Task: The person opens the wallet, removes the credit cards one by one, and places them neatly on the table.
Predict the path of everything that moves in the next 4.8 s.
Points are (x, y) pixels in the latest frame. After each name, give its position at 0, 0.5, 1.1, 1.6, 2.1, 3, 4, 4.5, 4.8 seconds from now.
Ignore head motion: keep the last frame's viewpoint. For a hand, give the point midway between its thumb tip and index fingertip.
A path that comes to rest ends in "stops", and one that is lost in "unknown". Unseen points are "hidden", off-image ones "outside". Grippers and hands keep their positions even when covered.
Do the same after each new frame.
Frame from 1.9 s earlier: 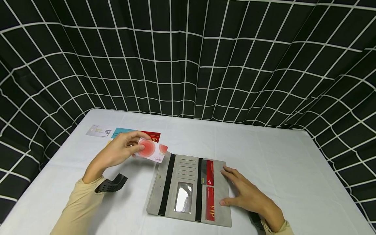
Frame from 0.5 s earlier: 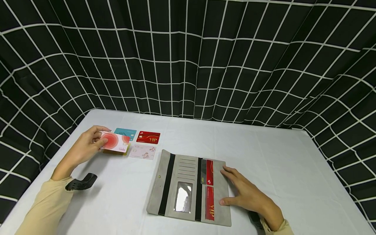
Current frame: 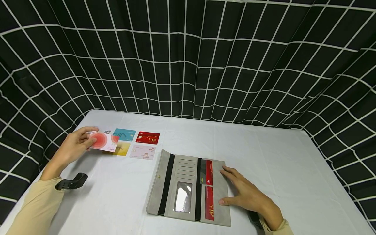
white card with red circles: (103, 142) (94, 142) (90, 142) (89, 144) (90, 145) stops
left hand: (101, 134) (92, 134) (86, 135) (84, 138) (84, 140) (84, 140) (95, 138) (104, 137) (113, 136)

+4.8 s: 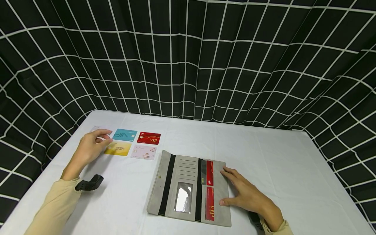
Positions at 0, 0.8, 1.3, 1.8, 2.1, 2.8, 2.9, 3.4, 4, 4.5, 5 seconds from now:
left hand: (114, 136) (136, 138) (150, 138) (165, 143) (176, 146) (193, 152) (195, 153) (203, 158) (207, 163) stops

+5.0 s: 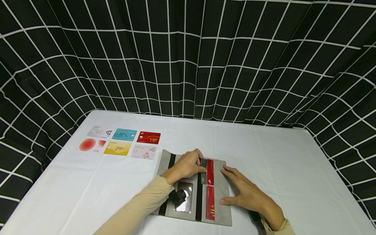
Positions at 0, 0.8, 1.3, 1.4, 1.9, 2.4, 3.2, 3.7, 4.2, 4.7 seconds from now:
black VIP card: (204, 172) (203, 171) (202, 171) (201, 171) (199, 171) (195, 173) (191, 179) (186, 178) (175, 171) (165, 165)
left hand: (208, 165) (208, 164) (207, 164) (207, 164) (202, 165) (199, 168) (194, 172) (187, 172) (175, 166) (162, 160)

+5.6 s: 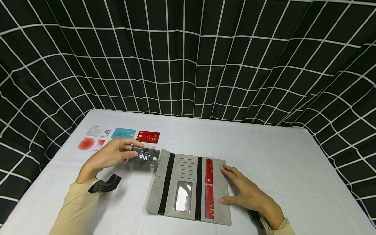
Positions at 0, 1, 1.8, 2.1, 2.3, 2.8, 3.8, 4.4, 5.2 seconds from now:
black VIP card: (144, 157) (137, 166) stops
left hand: (144, 152) (138, 161) (137, 164) (138, 163) (138, 163) (138, 161) (147, 154) (156, 156) (177, 158)

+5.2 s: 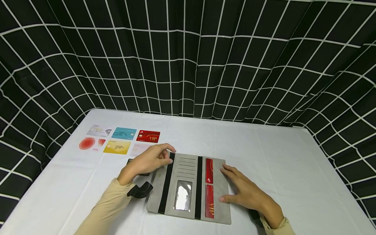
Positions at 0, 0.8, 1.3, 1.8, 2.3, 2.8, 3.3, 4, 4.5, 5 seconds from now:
left hand: (177, 157) (198, 158) (207, 160) (212, 161) (214, 162) (214, 164) (215, 165) (212, 164) (211, 165) (205, 166)

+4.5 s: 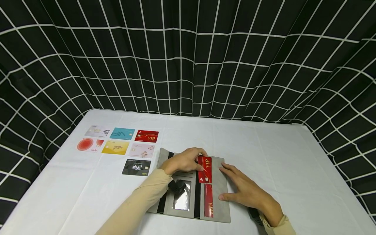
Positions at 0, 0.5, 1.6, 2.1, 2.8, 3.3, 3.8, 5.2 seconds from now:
red VIP card: (204, 170) (202, 171) (196, 176) (190, 175) (179, 170) (168, 163) (156, 159) (124, 154)
left hand: (209, 164) (204, 165) (198, 169) (191, 169) (179, 165) (169, 159) (156, 155) (125, 150)

